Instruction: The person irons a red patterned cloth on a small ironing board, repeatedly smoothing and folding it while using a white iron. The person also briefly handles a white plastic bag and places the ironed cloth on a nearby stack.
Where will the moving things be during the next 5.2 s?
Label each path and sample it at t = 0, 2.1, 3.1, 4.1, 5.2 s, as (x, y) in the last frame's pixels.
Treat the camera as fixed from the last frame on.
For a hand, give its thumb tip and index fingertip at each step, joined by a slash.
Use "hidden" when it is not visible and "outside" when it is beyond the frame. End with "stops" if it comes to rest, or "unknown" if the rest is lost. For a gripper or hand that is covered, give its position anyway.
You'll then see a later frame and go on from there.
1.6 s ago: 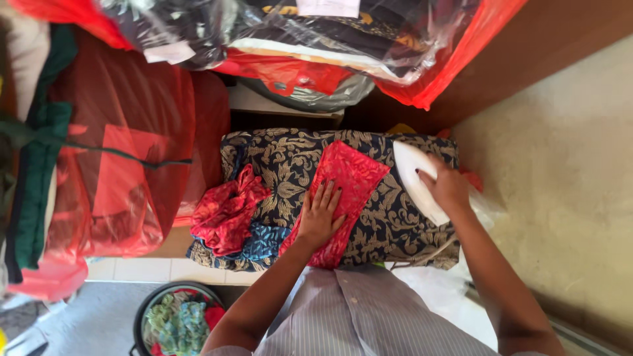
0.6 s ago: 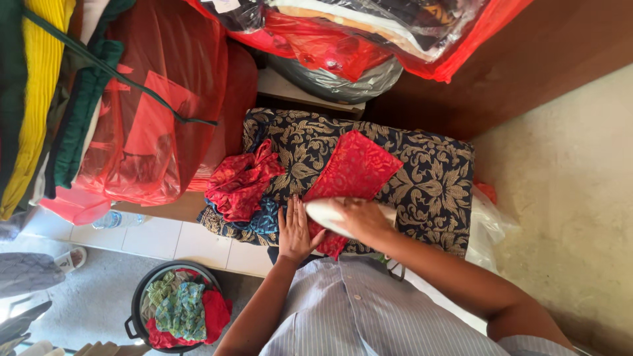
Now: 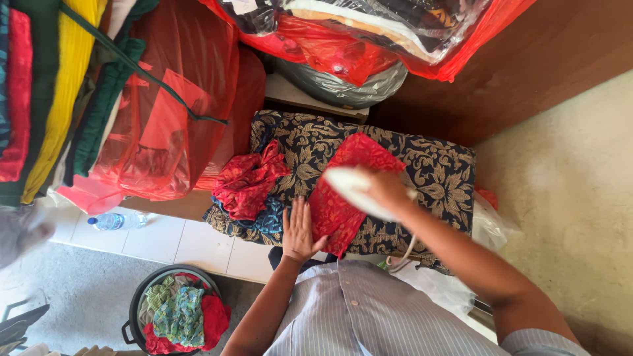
white electric iron: (364, 192) (432, 182) (432, 182) (432, 182) (422, 177)
red cloth with orange floral print: (346, 203) (347, 191) (355, 153) (328, 201) (322, 212)
left hand: (328, 234)/(303, 202) (306, 245)/(310, 225) (338, 146)/(343, 148) (318, 198)/(320, 175) (313, 199)/(315, 175)
right hand: (354, 188)/(355, 171) (387, 197)/(398, 173) (366, 164)/(360, 156) (346, 211)/(360, 197) (405, 180)/(426, 161)

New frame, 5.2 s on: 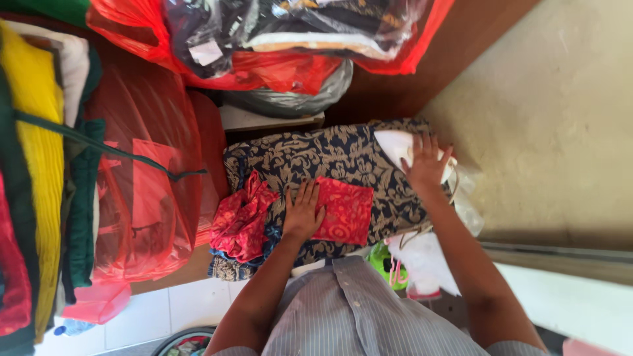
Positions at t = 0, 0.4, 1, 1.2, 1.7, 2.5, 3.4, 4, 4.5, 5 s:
white electric iron: (410, 152) (396, 176) (356, 200) (360, 236) (401, 170) (410, 150) stops
red cloth with orange floral print: (341, 212) (341, 212) (341, 212) (341, 212) (341, 212) (346, 217) (200, 246) outside outside outside
left hand: (323, 207)/(316, 183) (318, 212)/(304, 193) (315, 226)/(299, 208) (320, 228)/(297, 207) (329, 229)/(301, 208) (336, 240)/(336, 233) (139, 323)/(123, 286) outside outside outside
right hand: (400, 160)/(414, 137) (398, 177)/(392, 159) (351, 198)/(343, 183) (354, 239)/(341, 222) (398, 160)/(396, 144) (355, 197)/(354, 183) (280, 204)/(256, 159) outside outside (147, 241)/(137, 192)

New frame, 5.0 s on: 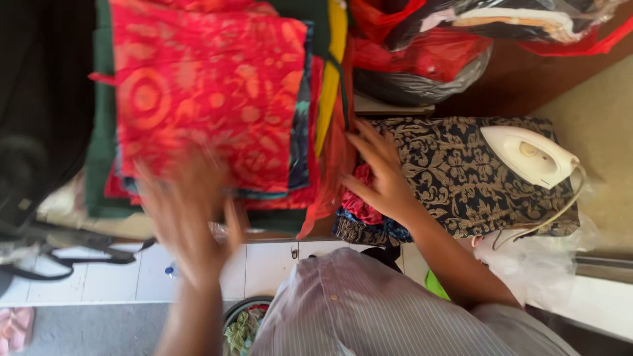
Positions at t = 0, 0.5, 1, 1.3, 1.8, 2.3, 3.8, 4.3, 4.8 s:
red cloth with leaf print: (360, 198) (360, 198) (359, 182) (356, 181) (464, 194) (576, 174) (499, 176) (480, 194) (511, 203)
crumpled red patterned cloth: hidden hidden hidden hidden (448, 189) (422, 176) (390, 190) stops
left hand: (236, 185)/(229, 160) (388, 226)/(390, 212) (390, 189)/(385, 170) (385, 181)/(376, 170) (503, 207)/(494, 192) (424, 210)/(410, 196) (506, 195)/(505, 184) (495, 197)/(491, 190) (490, 194)/(515, 195)
right hand: (344, 178)/(350, 136) (392, 206)/(392, 190) (429, 198)/(434, 175) (433, 196)/(436, 173) (475, 192)/(463, 181) outside (545, 146)/(504, 143) (519, 181)/(503, 176) (548, 174)/(531, 165)

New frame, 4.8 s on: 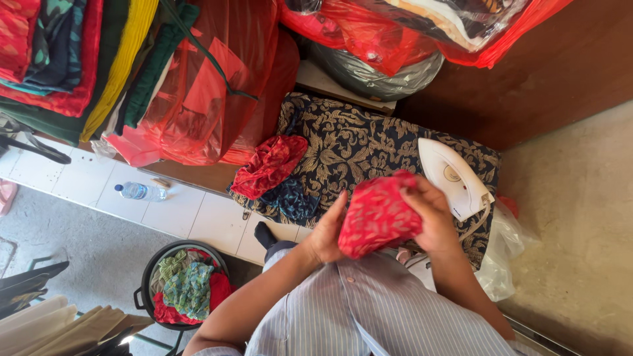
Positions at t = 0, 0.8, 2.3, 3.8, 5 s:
red cloth with leaf print: (382, 215) (369, 154) (361, 183) (361, 173) (350, 156)
left hand: (344, 194)/(375, 204) (343, 198)/(343, 182) (333, 230)/(337, 223) (311, 212)/(315, 209) (338, 215)/(336, 199)
right hand: (408, 192)/(400, 179) (398, 200)/(398, 198) (379, 243)/(377, 240) (361, 242)/(360, 238) (374, 162)/(372, 157)

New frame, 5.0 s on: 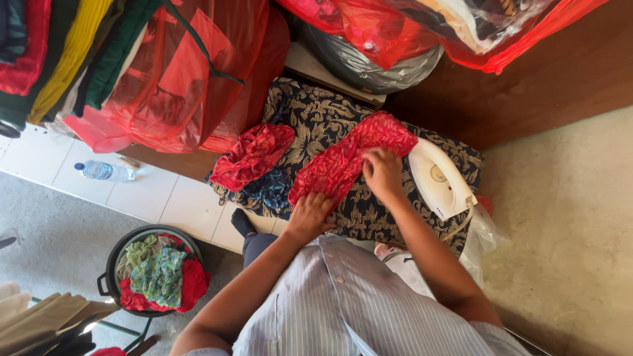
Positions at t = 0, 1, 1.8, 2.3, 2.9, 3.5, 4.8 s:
white electric iron: (441, 179) (358, 184) (326, 188) (363, 172) (395, 148) (356, 166) (473, 178)
red cloth with leaf print: (351, 161) (326, 176) (326, 176) (326, 176) (326, 176) (326, 176) (385, 169)
left hand: (329, 217)/(328, 200) (289, 208)/(286, 196) (268, 200)/(263, 191) (326, 198)/(318, 170) (303, 193)/(298, 170) (298, 190)/(294, 168) (340, 226)/(340, 222)
right hand: (367, 163)/(366, 158) (352, 197)/(346, 175) (313, 201)/(305, 184) (346, 174)/(351, 153) (379, 136)/(390, 117) (343, 168)/(342, 149) (419, 157)/(420, 160)

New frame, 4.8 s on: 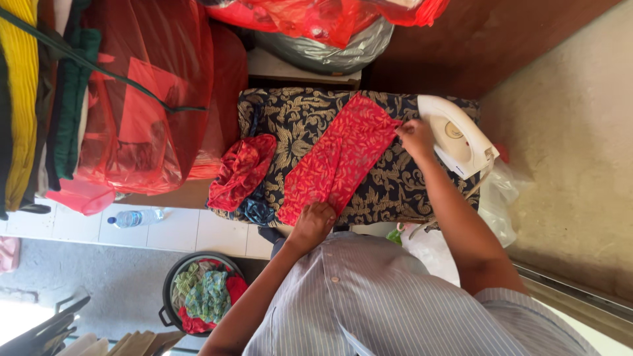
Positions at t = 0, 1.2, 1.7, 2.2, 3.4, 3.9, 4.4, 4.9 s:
white electric iron: (457, 136) (432, 137) (324, 179) (346, 150) (363, 121) (304, 176) (295, 191) (375, 165)
red cloth with leaf print: (339, 160) (287, 172) stops
left hand: (333, 221)/(332, 217) (282, 192)/(274, 177) (276, 192)/(264, 175) (274, 192)/(263, 174) (273, 193)/(262, 174) (262, 201)/(253, 181) (258, 221)/(267, 228) (278, 219)/(272, 217)
right hand: (397, 130)/(399, 133) (426, 125)/(442, 104) (317, 178)/(309, 160) (341, 147)/(338, 132) (356, 113)/(363, 95) (305, 178)/(298, 162) (299, 199)/(290, 181) (372, 163)/(375, 145)

